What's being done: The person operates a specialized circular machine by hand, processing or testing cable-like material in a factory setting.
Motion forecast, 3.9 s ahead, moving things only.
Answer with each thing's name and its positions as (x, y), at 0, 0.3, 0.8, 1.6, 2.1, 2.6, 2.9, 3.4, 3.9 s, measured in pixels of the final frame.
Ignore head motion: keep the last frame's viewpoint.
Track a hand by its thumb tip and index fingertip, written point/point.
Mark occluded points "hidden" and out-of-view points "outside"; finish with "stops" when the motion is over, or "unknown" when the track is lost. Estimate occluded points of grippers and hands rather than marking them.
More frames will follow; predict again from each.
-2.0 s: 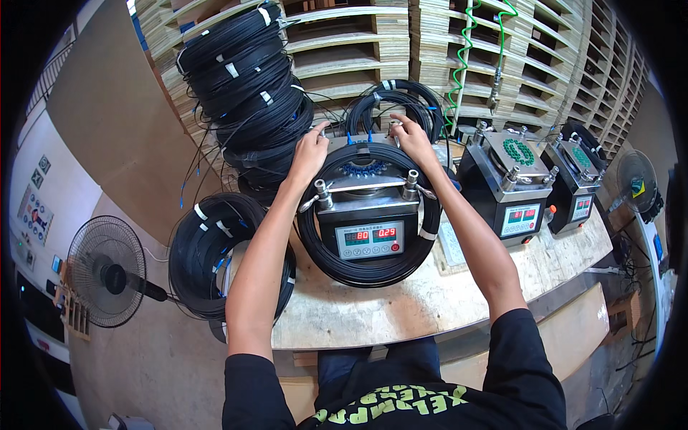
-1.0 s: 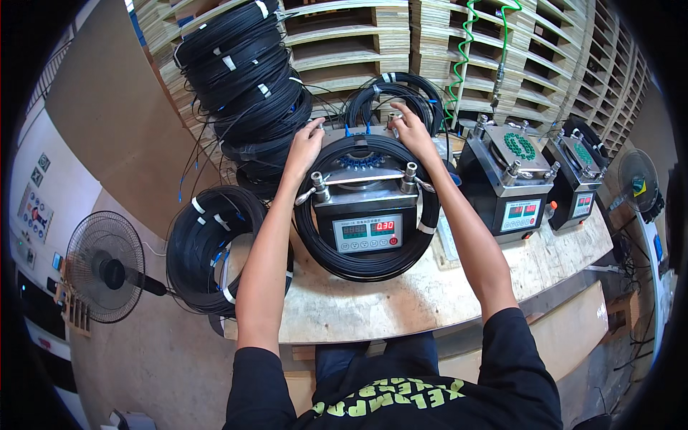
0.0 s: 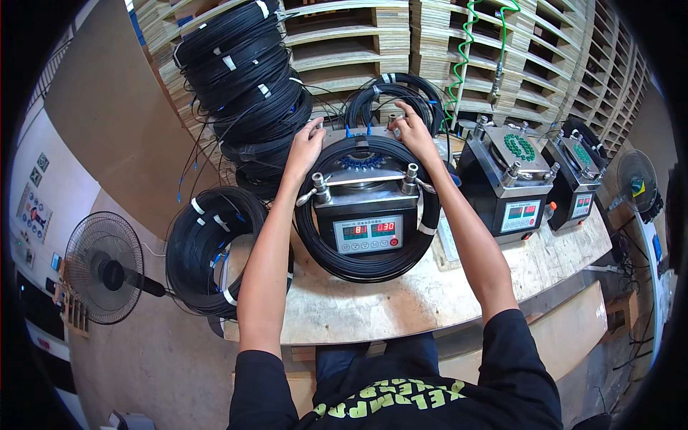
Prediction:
metal clamp post with lever: (393, 121) (393, 123) (409, 124) (389, 125) (380, 124) (393, 122) stops
left hand: (321, 131)/(321, 119) (320, 131)/(320, 119) (316, 134)/(318, 123) (317, 134)/(320, 126) (313, 137)/(316, 127) (312, 141)/(300, 124) (313, 121)/(292, 111) (314, 119)/(321, 122) (310, 121)/(309, 126)
right hand: (396, 118)/(395, 103) (400, 119)/(398, 106) (388, 113)/(396, 127) (388, 110)/(400, 103) (376, 121)/(367, 119) (378, 136)/(379, 115) (383, 142)/(382, 125) (390, 142)/(391, 131) (384, 143)/(386, 130)

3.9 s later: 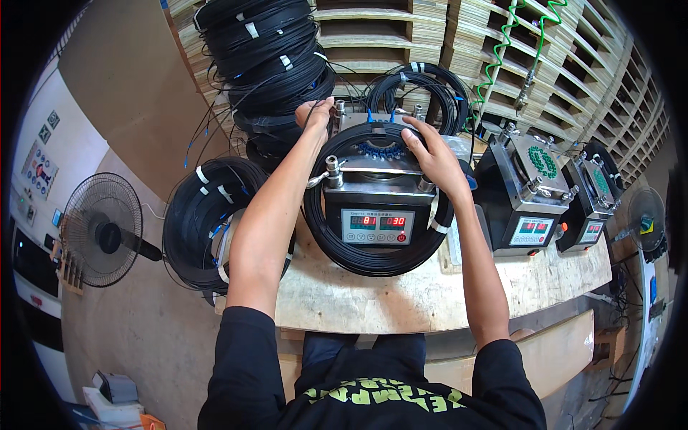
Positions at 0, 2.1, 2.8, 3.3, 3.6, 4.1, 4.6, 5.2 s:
left hand: (327, 100)/(326, 105) (350, 193)/(341, 158) (352, 186)/(327, 145) stops
right hand: (405, 133)/(408, 120) (428, 133)/(427, 125) (443, 176)/(448, 175) (436, 188)/(452, 172) (425, 185)/(443, 161) (377, 148)/(372, 125) (394, 123)/(394, 119) (391, 117)/(392, 118)

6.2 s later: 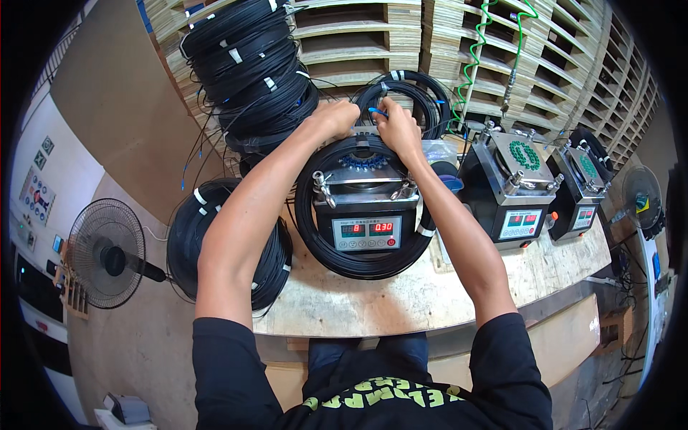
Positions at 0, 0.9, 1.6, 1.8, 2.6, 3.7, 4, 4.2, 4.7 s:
coiled black cable with blue connectors: (365, 205) (363, 211) (367, 223) (371, 222) (365, 215) (371, 217) stops
left hand: (348, 136)/(345, 126) (335, 120)/(340, 106) (358, 116)/(365, 104) (363, 113)/(365, 111) (304, 167)/(308, 155) (309, 167)/(309, 153) (306, 169)/(307, 159) (308, 168)/(303, 157) (307, 162)/(304, 156)
right hand: (377, 114)/(383, 110) (380, 111)/(378, 104) (369, 123)/(370, 114) (370, 120)/(371, 113) (406, 153)/(398, 139) (411, 142)/(408, 130) (415, 152)/(406, 138) (418, 155)/(409, 139) (411, 156)/(405, 139)

